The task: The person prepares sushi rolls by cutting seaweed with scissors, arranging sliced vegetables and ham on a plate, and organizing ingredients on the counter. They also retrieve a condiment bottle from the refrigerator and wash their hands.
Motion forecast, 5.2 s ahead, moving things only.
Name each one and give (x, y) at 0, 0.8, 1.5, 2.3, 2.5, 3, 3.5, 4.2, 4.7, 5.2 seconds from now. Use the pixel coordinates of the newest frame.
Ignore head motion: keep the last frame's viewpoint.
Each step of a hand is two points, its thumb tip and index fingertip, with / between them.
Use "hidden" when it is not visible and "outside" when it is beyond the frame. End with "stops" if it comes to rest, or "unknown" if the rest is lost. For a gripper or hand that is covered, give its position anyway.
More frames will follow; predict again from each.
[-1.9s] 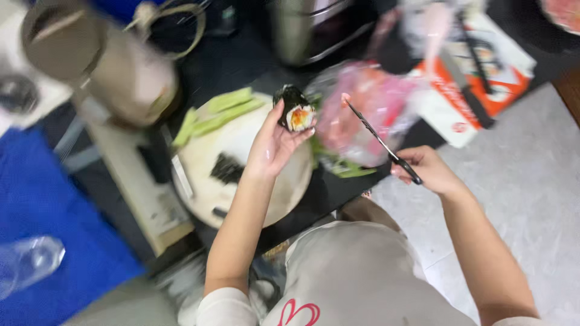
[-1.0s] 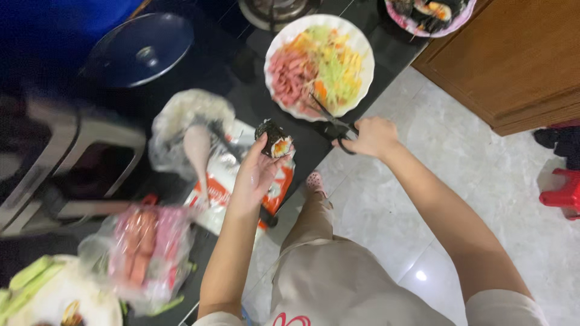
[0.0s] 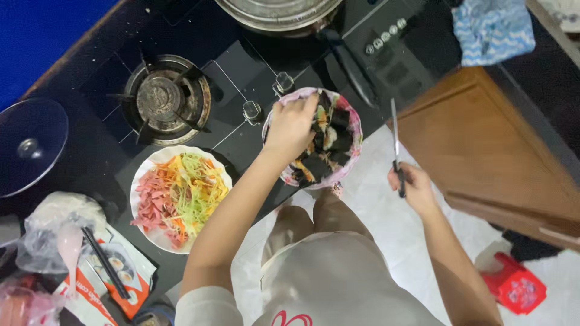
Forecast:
black-handled scissors: (397, 156) (390, 135) (302, 157) (112, 307) (77, 322) outside outside outside outside outside
sushi piece with orange filling: (316, 110) (323, 96) hidden hidden hidden hidden hidden hidden hidden hidden
left hand: (312, 135)/(313, 99) (329, 111)/(323, 91) (257, 203)/(245, 193) outside outside outside outside outside outside outside
right hand: (388, 177)/(391, 179) (391, 159)/(392, 153) (319, 183)/(318, 177) (135, 322)/(147, 309) outside/(106, 320) outside outside outside outside outside

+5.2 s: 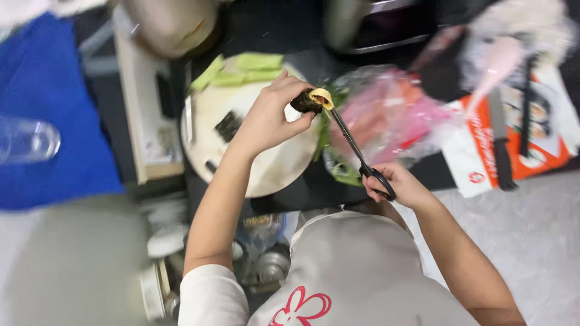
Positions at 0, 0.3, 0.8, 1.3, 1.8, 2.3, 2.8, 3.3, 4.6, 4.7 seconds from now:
black-handled scissors: (359, 156) (486, 174) outside outside outside outside outside (554, 176) (323, 104) (324, 107)
sushi end piece with egg strip: (310, 101) outside outside outside outside outside hidden hidden hidden hidden
seaweed-wrapped sushi piece: (227, 125) (227, 125) hidden hidden hidden hidden hidden hidden (248, 92) (250, 91)
left hand: (310, 117)/(314, 94) (511, 117)/(540, 89) outside outside outside outside outside (521, 231)/(512, 217) (244, 102)/(230, 73) (248, 104)/(234, 83)
right hand: (367, 180)/(368, 188) (491, 210)/(472, 210) outside outside outside outside outside outside/(579, 195) (329, 122)/(336, 136) (330, 126)/(335, 139)

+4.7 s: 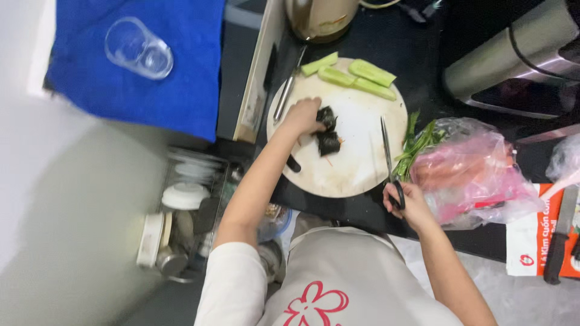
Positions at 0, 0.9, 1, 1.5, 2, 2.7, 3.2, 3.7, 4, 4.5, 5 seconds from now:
black-handled scissors: (390, 168) (347, 179) (346, 178) (369, 184) (371, 160) stops
seaweed-wrapped sushi piece: (325, 119) (330, 119) (331, 120) (320, 115) (339, 118) (560, 296) outside outside outside outside outside
seaweed-wrapped sushi piece with carrot: (329, 143) (328, 135) (329, 135) (323, 131) (346, 140) outside outside outside outside outside outside
left hand: (322, 131)/(317, 107) (327, 153)/(333, 101) (327, 149)/(332, 101) (323, 138)/(319, 100) (342, 147)/(348, 104) outside outside outside outside outside outside
right hand: (388, 187)/(386, 199) (354, 195)/(351, 213) (352, 195)/(350, 212) (364, 197)/(372, 205) (363, 171)/(372, 156) outside outside outside outside outside outside

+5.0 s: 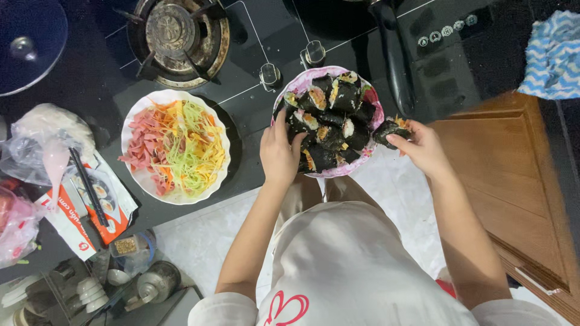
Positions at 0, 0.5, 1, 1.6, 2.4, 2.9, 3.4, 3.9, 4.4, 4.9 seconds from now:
seaweed-wrapped sushi piece: (301, 124) (299, 119) (303, 117) (302, 115) (292, 117) (292, 117) hidden hidden hidden hidden
seaweed-wrapped sushi piece with carrot: (392, 132) (341, 127) (342, 110) (331, 108) (320, 107) (320, 107) hidden hidden hidden hidden
left hand: (303, 134)/(284, 111) (304, 138)/(295, 116) (309, 142)/(290, 115) (308, 142)/(292, 117) (307, 149)/(294, 129) (297, 165)/(285, 153) (205, 246)/(187, 242) outside outside outside
right hand: (390, 138)/(392, 129) (342, 138)/(347, 116) (328, 120)/(356, 103) (336, 129)/(335, 113) (335, 133)/(326, 121) (325, 149)/(318, 138) (235, 203)/(230, 197) (116, 272)/(106, 273) (15, 264)/(7, 263) outside

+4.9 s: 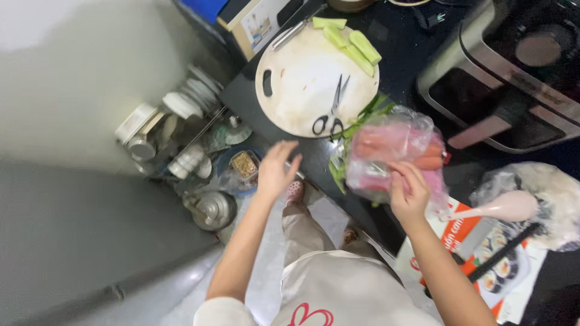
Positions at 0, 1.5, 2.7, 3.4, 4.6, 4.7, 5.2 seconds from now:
tapered cucumber piece: (328, 23) (328, 23) (311, 59) (333, 80) stops
short cucumber piece: (335, 37) (335, 37) (328, 55) (352, 77) stops
long thin cucumber piece: (360, 60) (356, 60) (314, 89) (344, 106) stops
thick cucumber piece: (365, 46) (363, 52) (324, 87) (354, 103) stops
metal vegetable peeler: (290, 34) (280, 64) (298, 82) stops
clear plastic bag of sausages: (396, 158) (396, 158) (396, 158) (407, 175) (424, 172) (427, 164) (408, 160)
left hand: (299, 158)/(294, 144) (299, 86)/(302, 56) (309, 79)/(311, 63) (411, 196)/(434, 188) (409, 133)/(410, 137) (405, 122)/(402, 132) (423, 184)/(448, 143)
right hand: (395, 172)/(392, 165) (351, 69)/(366, 48) (304, 101)/(325, 104) (459, 199)/(473, 198) (524, 204)/(511, 201) (538, 208)/(524, 204) (461, 182)/(450, 177)

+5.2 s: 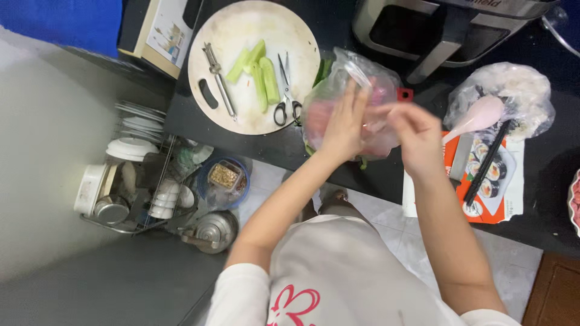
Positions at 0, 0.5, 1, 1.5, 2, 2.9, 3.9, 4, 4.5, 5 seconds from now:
clear plastic bag of sausages: (349, 110) (358, 115) (340, 117) (354, 135) (363, 154) (364, 152) (362, 143) (365, 145) (379, 141) (307, 269)
left hand: (368, 128)/(369, 81) (364, 125)/(365, 87) (325, 119)/(302, 82) (356, 124)/(358, 117) (365, 154)/(381, 140) (360, 134)/(367, 115) (319, 89)/(320, 87) (326, 98)/(329, 94) (350, 146)/(356, 131) (305, 284)/(301, 280)
right hand: (394, 113)/(384, 112) (366, 100)/(372, 78) (384, 117)/(372, 126) (373, 115)/(372, 106) (389, 128)/(380, 121) (384, 152)/(373, 161) (411, 171)/(403, 176) (416, 171)/(410, 165) (422, 169)/(404, 162) (308, 272)/(295, 249)

